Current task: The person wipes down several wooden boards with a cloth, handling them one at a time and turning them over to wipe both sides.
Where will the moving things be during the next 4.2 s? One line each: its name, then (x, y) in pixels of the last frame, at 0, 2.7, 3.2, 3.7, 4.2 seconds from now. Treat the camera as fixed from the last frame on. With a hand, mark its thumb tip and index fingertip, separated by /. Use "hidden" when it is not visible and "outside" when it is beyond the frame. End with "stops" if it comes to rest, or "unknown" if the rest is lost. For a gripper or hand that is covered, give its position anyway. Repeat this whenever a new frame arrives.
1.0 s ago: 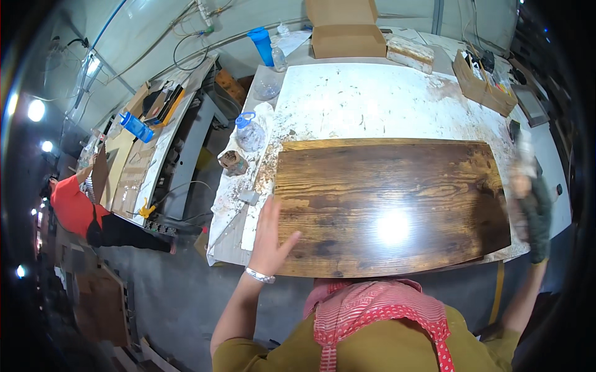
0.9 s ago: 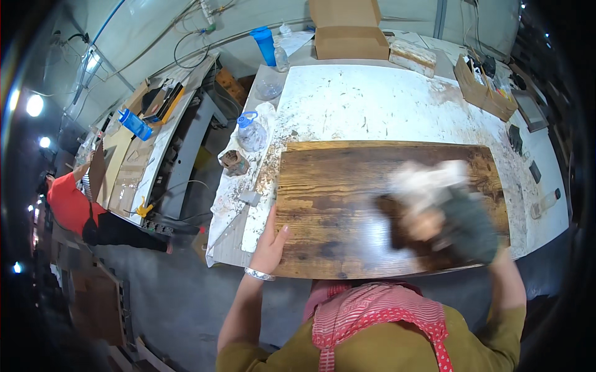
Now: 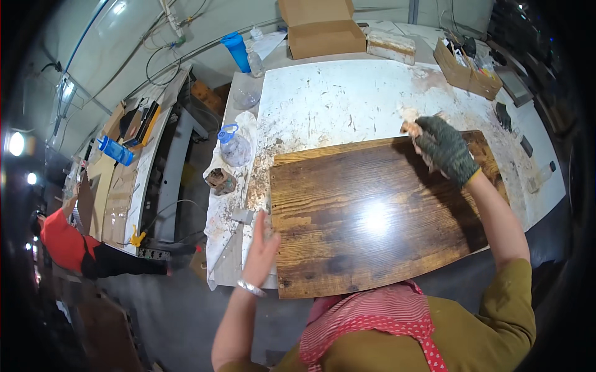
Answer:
stained white cloth: (416, 132) (517, 231) (499, 259) (474, 298) (474, 301)
dark brown wood-grain board: (382, 214) (411, 207) (439, 197) (524, 185) (514, 213)
left hand: (278, 235)/(262, 213) (344, 133)/(327, 138) (330, 118)/(315, 122) (517, 63)/(514, 57) (526, 142)/(522, 134)
right hand: (421, 140)/(421, 126) (513, 240)/(513, 235) (497, 246)/(493, 244) (476, 292)/(481, 278) (474, 295)/(483, 283)

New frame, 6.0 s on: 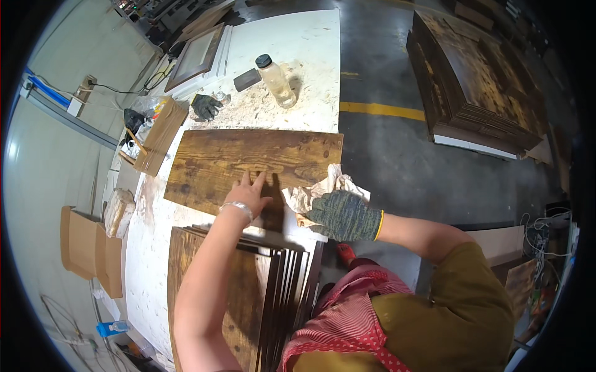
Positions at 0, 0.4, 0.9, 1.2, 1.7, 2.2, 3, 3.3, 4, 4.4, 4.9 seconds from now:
stained white cloth: (319, 193) (340, 136) (375, 141) (367, 152) (225, 238) (171, 293) (217, 369) (191, 273) (277, 205) (265, 207) (244, 227)
dark brown wood-grain board: (256, 172) (258, 179) (263, 176) (242, 175) stops
dark brown wood-grain board: (223, 307) (223, 307) (223, 307) (223, 307) (223, 307) (223, 307) (229, 320) (236, 319) (225, 305) (180, 323) (196, 315)
left hand: (270, 201)/(261, 173) (278, 217)/(270, 174) (283, 214)/(276, 174) (228, 222)/(216, 196) (181, 353)/(173, 346) (154, 354)/(158, 337) (169, 345)/(172, 337) (179, 338)/(183, 339) (172, 335)/(175, 340) (141, 355)/(144, 362) (150, 355)/(154, 359)
right hand: (320, 227)/(307, 214) (337, 168)/(336, 153) (369, 146)/(370, 145) (366, 131)/(368, 121) (217, 286)/(212, 272) (184, 315)/(180, 311) (238, 364)/(217, 366) (204, 300)/(197, 289) (242, 190)/(249, 169) (236, 193)/(243, 178) (203, 238)/(216, 214)

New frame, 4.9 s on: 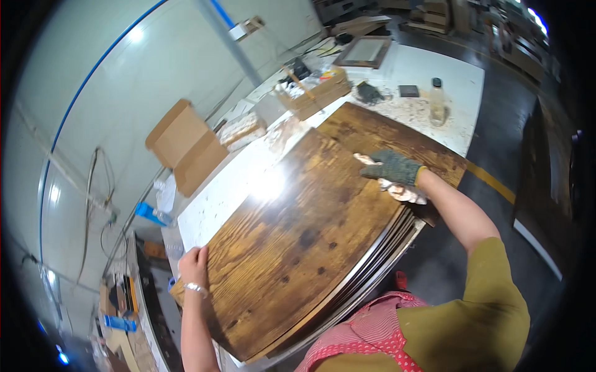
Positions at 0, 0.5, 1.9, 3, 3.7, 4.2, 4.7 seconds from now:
stained white cloth: (393, 184) (390, 166) (387, 181) (383, 182) (402, 171) (415, 175) (385, 154)
dark brown wood-grain board: (293, 237) (322, 255) (331, 257) (326, 263) (332, 260) (339, 254) (327, 254)
small gray sanding block: hidden (209, 338) (320, 149) (227, 202) (206, 334) hidden hidden
left hand: (205, 249)/(202, 256) (227, 279)/(220, 272) (315, 162)/(325, 154) (223, 217)/(219, 206) (217, 330)/(207, 327) (273, 254)/(260, 237) (264, 247)/(254, 239)
right hand: (363, 174)/(372, 167) (385, 171)/(380, 161) (381, 194)/(388, 184) (388, 192)/(386, 180) (396, 167)/(391, 165) (412, 150)/(413, 154) (364, 151)/(364, 152)

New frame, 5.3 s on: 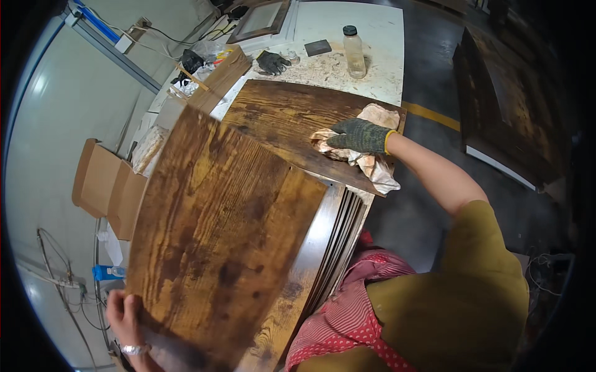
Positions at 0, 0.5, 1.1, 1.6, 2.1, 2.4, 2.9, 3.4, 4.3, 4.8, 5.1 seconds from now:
stained white cloth: (365, 153) (334, 115) (263, 185) (228, 290) (212, 343) (237, 340) (390, 129) (391, 195) (446, 232) (410, 225) (413, 194)
dark brown wood-grain board: (219, 237) (285, 251) (278, 254) (279, 243) (279, 243) (279, 243) (279, 243) (281, 246) (347, 152) (321, 152) (311, 154)
left hand: (133, 297)/(133, 301) (304, 335)/(298, 327) (327, 313)/(312, 293) (334, 302)/(326, 282) (329, 298)/(316, 280) (342, 301)/(328, 277) (239, 347)/(214, 336) (215, 359)/(212, 352) (243, 99)/(243, 97) (264, 117)/(256, 107) (301, 135)/(285, 109)
right hand: (330, 143)/(335, 132) (310, 106)/(315, 103) (250, 232)/(244, 225) (257, 321)/(251, 318) (236, 351)/(233, 350) (273, 349)/(269, 353) (343, 111)/(354, 102) (349, 184)/(353, 175) (448, 193)/(442, 190) (397, 195)/(403, 204) (409, 182)/(411, 185)

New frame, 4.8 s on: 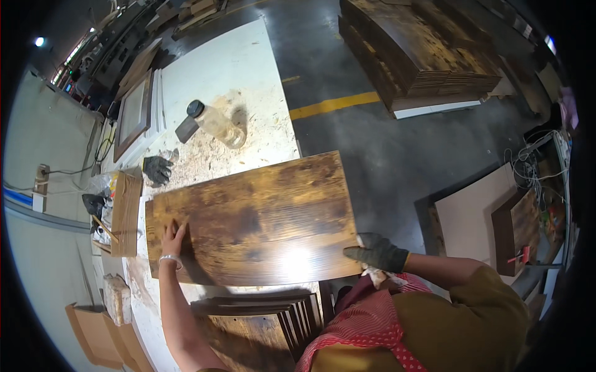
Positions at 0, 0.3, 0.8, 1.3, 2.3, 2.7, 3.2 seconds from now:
stained white cloth: (374, 272) (363, 245) (323, 163) (324, 171) (352, 228) (263, 331) (216, 370)
dark brown wood-grain board: (256, 223) (248, 228) (246, 229) (244, 231) (237, 226) (203, 279) (203, 279)
left hand: (184, 228)/(172, 219) (223, 235)/(195, 213) unknown
right hand: (347, 253)/(358, 251) (352, 239)/(357, 232) (334, 184)/(320, 176) (331, 188)/(325, 174) (329, 210)/(330, 195) (250, 341)/(242, 302) outside

